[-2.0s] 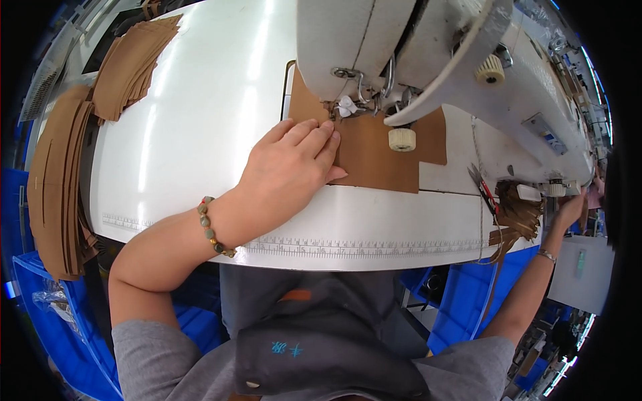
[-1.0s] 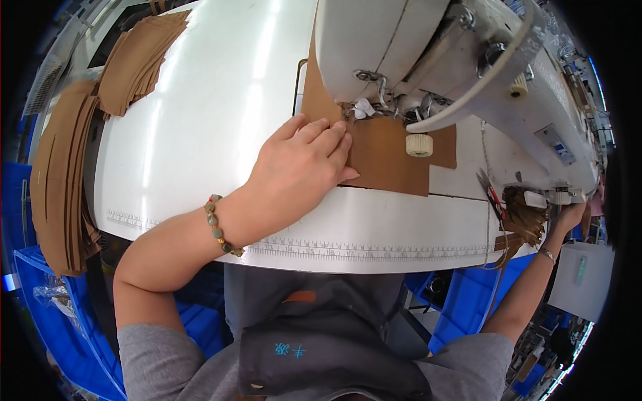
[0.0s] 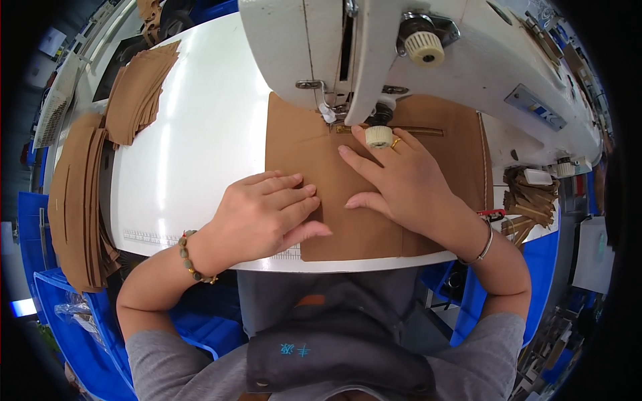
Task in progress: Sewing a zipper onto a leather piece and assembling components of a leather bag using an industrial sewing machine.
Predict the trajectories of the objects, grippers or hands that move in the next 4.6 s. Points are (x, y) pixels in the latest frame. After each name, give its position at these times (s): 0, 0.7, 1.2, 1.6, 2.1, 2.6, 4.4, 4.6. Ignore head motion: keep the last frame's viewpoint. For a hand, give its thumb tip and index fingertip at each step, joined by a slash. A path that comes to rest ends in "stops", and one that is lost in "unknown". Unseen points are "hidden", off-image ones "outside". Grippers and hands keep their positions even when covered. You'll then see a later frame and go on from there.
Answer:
brown leather panel with sewn-in zipper: (386, 172) (382, 173) (382, 172) (383, 170) (386, 169) (387, 170) (393, 150) (394, 151)
left hand: (317, 234)/(316, 193) (328, 201)/(318, 138) unknown
right hand: (350, 203)/(349, 150) (348, 197)/(353, 152) (348, 195)/(345, 142) (348, 195)/(348, 142) (398, 98)/(398, 92) (404, 108)/(404, 107) (205, 218)/(225, 154) (310, 236)/(325, 186)

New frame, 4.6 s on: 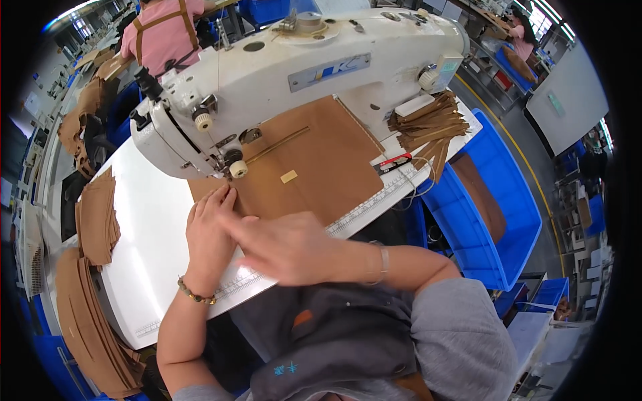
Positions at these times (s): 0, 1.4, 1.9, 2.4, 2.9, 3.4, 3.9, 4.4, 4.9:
brown leather panel with sewn-in zipper: (289, 170) (322, 234) (321, 229) (321, 231) (316, 235) (315, 236) (314, 252) (285, 260) (533, 151)
red and black thread snips: (393, 162) (284, 204) (274, 214) (274, 225) (276, 220) (263, 194) (342, 130) (359, 132) (359, 132)
left hand: (253, 220)/(230, 191) (293, 290)/(280, 267) (293, 278)/(276, 252) (293, 276)/(272, 246) (300, 297)/(278, 266) (298, 298)/(278, 269) (284, 305)/(266, 283) (261, 305)/(246, 285) (208, 288)/(186, 268)
right hand: (247, 256)/(230, 216) (264, 212)/(236, 180) (271, 220)/(241, 188) (268, 231)/(244, 205) (286, 218)/(276, 208) (274, 192)/(270, 183) (333, 164)/(334, 150) (285, 244)/(291, 218) (561, 159)/(562, 158)

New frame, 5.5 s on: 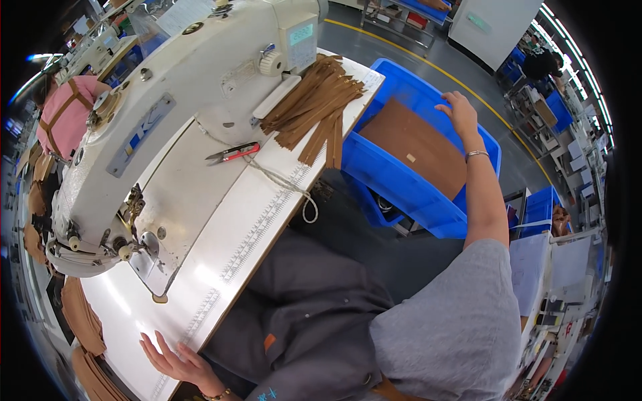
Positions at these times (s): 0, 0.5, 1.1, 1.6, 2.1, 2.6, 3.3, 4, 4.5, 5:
brown zipper with gold teeth: hidden hidden hidden (316, 108) (232, 243) (380, 204) (385, 207) (213, 295) (207, 299) (208, 298)
left hand: (173, 343)/(152, 332) (179, 342)/(158, 332) (184, 342)/(164, 331) (184, 340)/(166, 330) (190, 334)/(173, 322) (178, 335)/(166, 322) (171, 336)/(161, 323) (161, 270)/(149, 251) (104, 282)/(94, 272) (84, 327)/(83, 323)
right hand: (435, 101)/(442, 99) (322, 69)/(322, 66) (332, 67)/(330, 64) (332, 97)/(320, 89) (222, 233)/(209, 231) (359, 155)/(348, 146) (367, 188)/(364, 180) (212, 291)/(192, 294) (200, 287)/(186, 293) (200, 286)/(188, 291)

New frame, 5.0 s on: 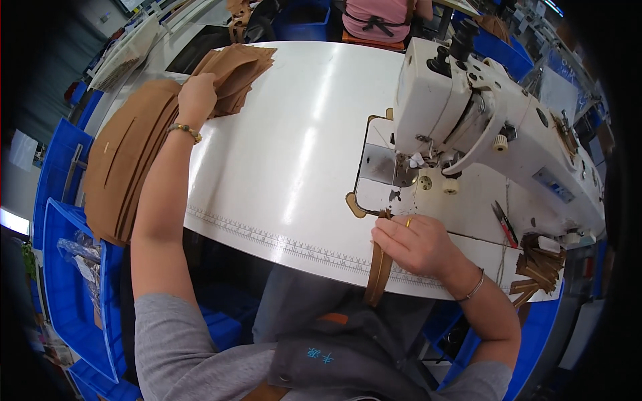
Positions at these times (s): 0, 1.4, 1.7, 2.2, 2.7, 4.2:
brown zipper with gold teeth: (380, 259) (417, 244) (419, 240) (418, 242) (424, 240) hidden
small brown rectangular piece: (229, 72) (383, 244) (385, 245) (388, 248) (397, 243) (403, 226)
left hand: (212, 85)/(216, 83) (357, 210)/(357, 202) (361, 211)/(384, 186) (373, 219)/(384, 191) (380, 214)/(393, 182) (342, 293)/(360, 280)
right hand: (385, 242)/(379, 234) (408, 212)/(398, 192) (411, 211)/(396, 189) (415, 208)/(402, 188) (420, 198)/(412, 185) (377, 309)/(372, 281)

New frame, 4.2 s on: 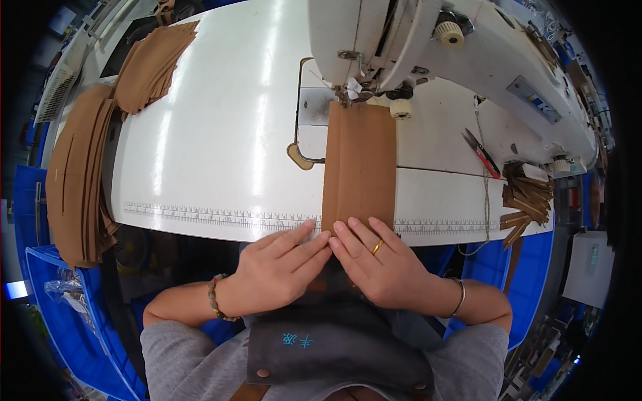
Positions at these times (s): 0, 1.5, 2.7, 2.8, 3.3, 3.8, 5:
small brown rectangular piece: (361, 170) (370, 180) stops
left hand: (310, 259)/(326, 241) (344, 203)/(340, 129) (347, 199)/(334, 125) (348, 198)/(334, 126) (349, 194)/(334, 120) (350, 195)/(335, 122) (350, 200)/(342, 125)
right hand: (354, 269)/(340, 238) (360, 162)/(346, 141) (358, 161)/(348, 135) (362, 163)/(347, 136) (361, 163)/(346, 135) (360, 163)/(347, 134) (364, 160)/(352, 135)

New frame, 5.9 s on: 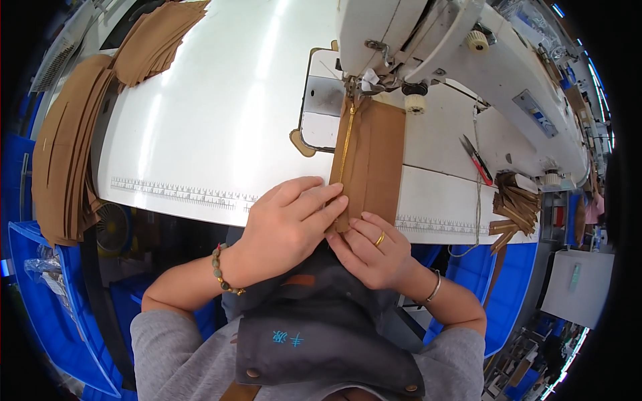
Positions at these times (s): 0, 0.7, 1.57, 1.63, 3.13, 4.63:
brown zipper with gold teeth: (344, 160) (348, 162) (348, 168) (350, 168) (344, 171) (344, 186)
brown leather panel with open slit: (60, 140) (60, 140) (60, 140) (60, 140) (189, 165) (317, 201)
left hand: (321, 224)/(344, 195) (325, 235)/(346, 205) (314, 260)/(334, 250) (304, 258)/(319, 244) (185, 205)/(210, 133) (336, 128)/(338, 95)
right hand: (343, 244)/(336, 232) (344, 255)/(344, 247) (340, 217)/(341, 131) (343, 219)/(344, 130) (339, 206)/(350, 128) (358, 183)/(352, 143)

